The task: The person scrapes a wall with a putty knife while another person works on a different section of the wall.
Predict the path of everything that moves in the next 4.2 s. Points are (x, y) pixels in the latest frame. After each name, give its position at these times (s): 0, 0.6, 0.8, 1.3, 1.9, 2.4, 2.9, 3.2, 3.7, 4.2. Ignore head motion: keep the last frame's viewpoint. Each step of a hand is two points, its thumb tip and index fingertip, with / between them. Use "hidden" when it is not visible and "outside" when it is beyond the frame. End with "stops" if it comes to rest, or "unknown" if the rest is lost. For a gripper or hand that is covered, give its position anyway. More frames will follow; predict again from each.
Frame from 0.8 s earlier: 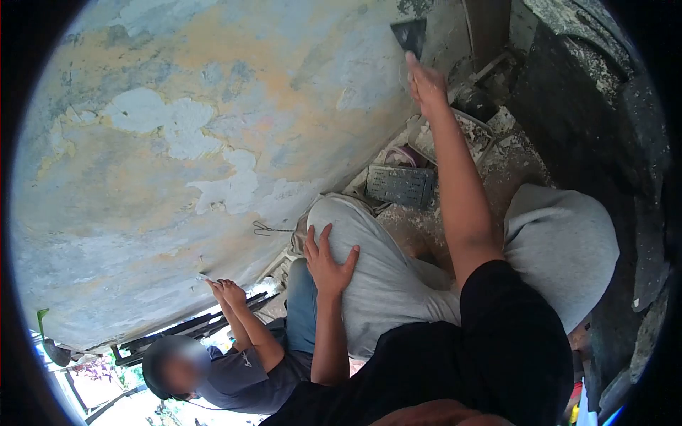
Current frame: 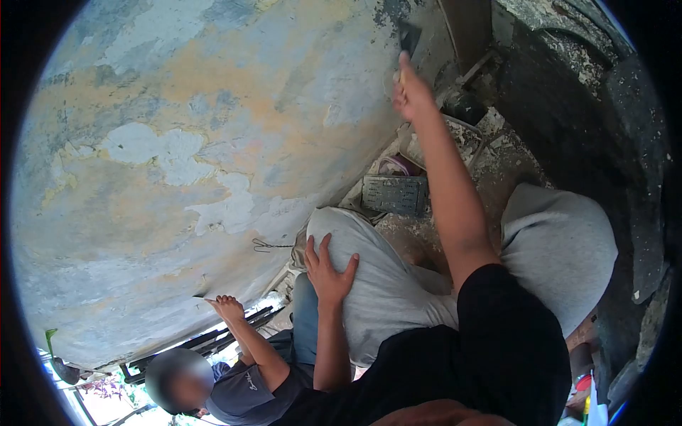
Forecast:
metal putty knife: (407, 48) (405, 69) (432, 49) (431, 52) hidden hidden hidden hidden (411, 64) (368, 126)
right hand: (398, 58)/(396, 84) (393, 81)/(393, 79) (419, 57)/(412, 61) (417, 62)/(414, 67) (380, 90)/(376, 95) (400, 72)/(396, 78) (411, 69)/(407, 76) (409, 69)/(405, 77) (394, 80)/(389, 89) (355, 137)/(357, 140)

